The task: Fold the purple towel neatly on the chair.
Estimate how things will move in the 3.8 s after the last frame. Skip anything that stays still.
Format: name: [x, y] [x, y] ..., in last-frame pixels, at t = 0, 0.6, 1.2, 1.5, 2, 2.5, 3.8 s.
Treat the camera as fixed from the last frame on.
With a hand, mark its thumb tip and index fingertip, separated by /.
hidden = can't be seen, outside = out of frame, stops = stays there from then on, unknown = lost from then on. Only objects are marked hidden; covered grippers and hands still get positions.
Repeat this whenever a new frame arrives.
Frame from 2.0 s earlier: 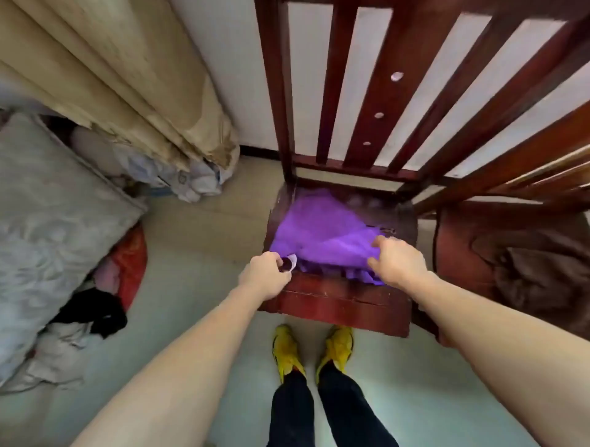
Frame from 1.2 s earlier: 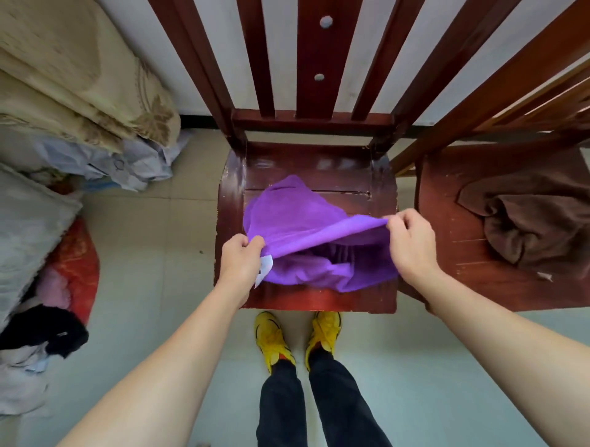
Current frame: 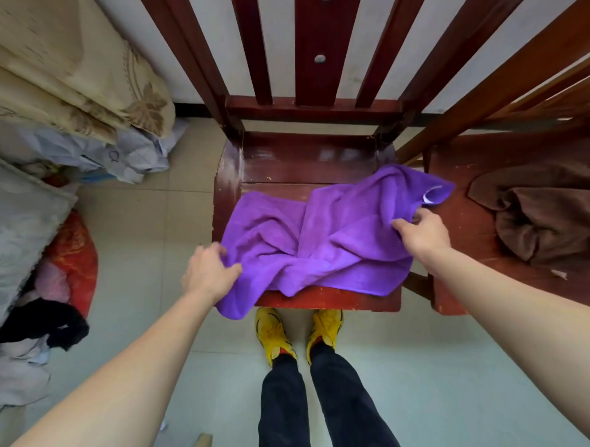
purple towel: [327, 238] [335, 207] [314, 201] [303, 206] [274, 229] [320, 231] [320, 227]
left hand: [238, 264]/[226, 253] [217, 201]/[210, 201] [274, 231]/[274, 251] [251, 213]/[249, 210] [251, 231]/[254, 222] [276, 256]/[260, 255] [264, 189]/[265, 169]
right hand: [391, 219]/[404, 228] [468, 193]/[463, 197] [365, 205]/[372, 207] [360, 229]/[365, 230] [296, 221]/[302, 224] [360, 222]/[376, 211] [351, 185]/[359, 191]

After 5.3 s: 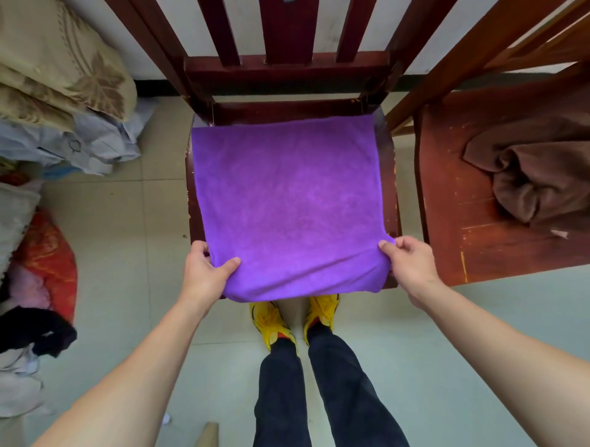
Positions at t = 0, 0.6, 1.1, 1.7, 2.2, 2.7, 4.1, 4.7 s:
purple towel: [293, 207] [303, 209] [299, 214] [299, 209] [308, 246] [305, 283] [314, 290] [311, 435]
left hand: [238, 260]/[219, 253] [245, 215]/[236, 222] [239, 250]/[239, 261] [269, 284]/[252, 289] [268, 320]/[259, 322] [252, 431]/[255, 432] [236, 392]/[237, 389] outside
right hand: [380, 242]/[387, 255] [370, 211]/[381, 218] [382, 225]/[376, 237] [367, 267]/[378, 265] [389, 273]/[387, 293] [402, 370]/[404, 384] [439, 377]/[428, 373] outside

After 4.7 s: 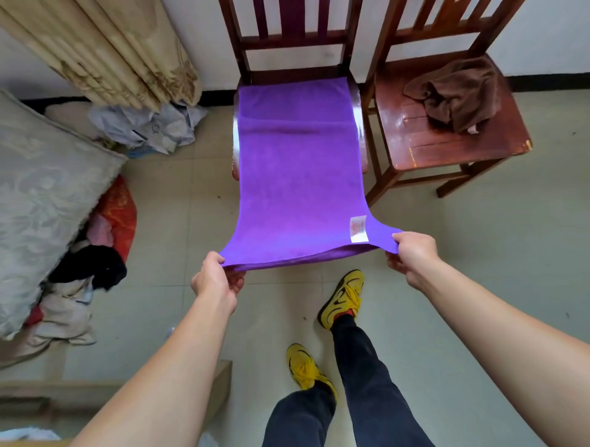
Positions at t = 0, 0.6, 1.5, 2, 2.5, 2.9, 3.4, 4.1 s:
purple towel: [301, 180] [299, 153] [298, 124] [296, 130] [295, 133] [293, 130] [297, 128] [309, 110]
left hand: [225, 262]/[226, 260] [216, 206]/[218, 214] [240, 101]/[241, 98] [244, 88]/[245, 91] [238, 83]/[236, 89] [244, 123]/[232, 128] [246, 179]/[243, 180] [233, 134]/[230, 138]
right hand: [394, 239]/[389, 238] [394, 195]/[388, 188] [360, 89]/[361, 90] [346, 75]/[346, 80] [344, 69]/[350, 75] [350, 105]/[357, 111] [358, 159]/[366, 166] [383, 95]/[388, 109]

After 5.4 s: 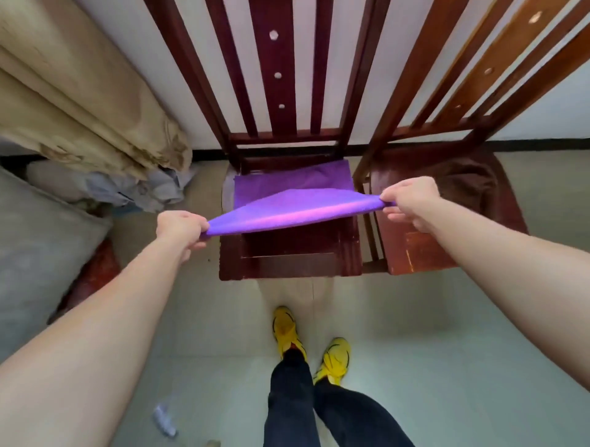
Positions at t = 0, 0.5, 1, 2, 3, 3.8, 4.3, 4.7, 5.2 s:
purple towel: [295, 201] [299, 239] [294, 223] [293, 213] [309, 217] [272, 216] [276, 220] [277, 221] [295, 215]
left hand: [205, 231]/[207, 224] [225, 296]/[222, 286] [224, 207]/[221, 199] [272, 236]/[273, 235] [280, 249]/[275, 212] [207, 246]/[206, 242] [262, 251]/[261, 205] [262, 253]/[262, 205] [282, 197]/[282, 206]
right hand: [382, 200]/[382, 198] [381, 265]/[380, 257] [359, 192]/[361, 189] [313, 224]/[310, 221] [355, 213]/[356, 207] [238, 234]/[254, 223] [280, 189]/[280, 186] [317, 248]/[320, 246] [313, 225]/[319, 218]

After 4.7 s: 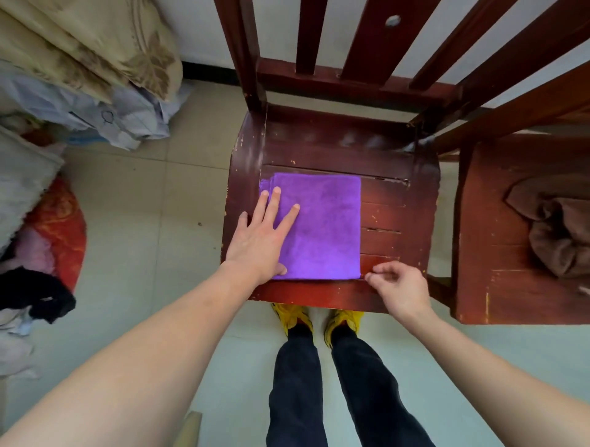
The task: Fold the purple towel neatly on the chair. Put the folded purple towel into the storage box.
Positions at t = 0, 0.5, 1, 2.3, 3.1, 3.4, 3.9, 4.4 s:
purple towel: [313, 226] [344, 223] [338, 245] [340, 252] outside outside hidden hidden
left hand: [285, 270]/[294, 199] [332, 197]/[328, 208] [309, 220]/[305, 200] [317, 229]/[351, 194] outside outside unknown
right hand: [367, 277]/[372, 275] [369, 244]/[381, 235] [368, 309]/[365, 284] [354, 266]/[372, 231] outside outside unknown

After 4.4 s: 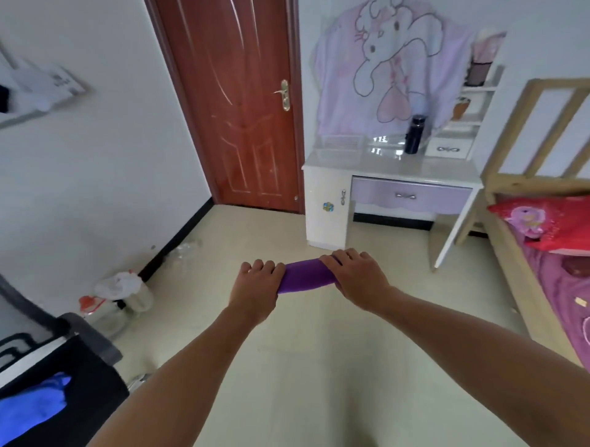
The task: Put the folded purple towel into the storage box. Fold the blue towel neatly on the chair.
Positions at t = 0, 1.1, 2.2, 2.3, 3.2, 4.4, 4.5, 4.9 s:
purple towel: [305, 275] [330, 131] [325, 141] [323, 142] [322, 148] hidden hidden hidden
left hand: [273, 288]/[278, 269] [317, 135]/[318, 130] [321, 142]/[317, 141] [319, 143]/[318, 141] [326, 148]/[321, 155] [269, 165]/[263, 169] [261, 175]/[255, 179] [222, 236]/[216, 243]
right hand: [344, 284]/[332, 264] [343, 131]/[342, 125] [329, 137]/[328, 139] [328, 139]/[327, 140] [330, 147]/[320, 143] [268, 147]/[262, 152] [258, 155]/[252, 161] [211, 198]/[204, 208]

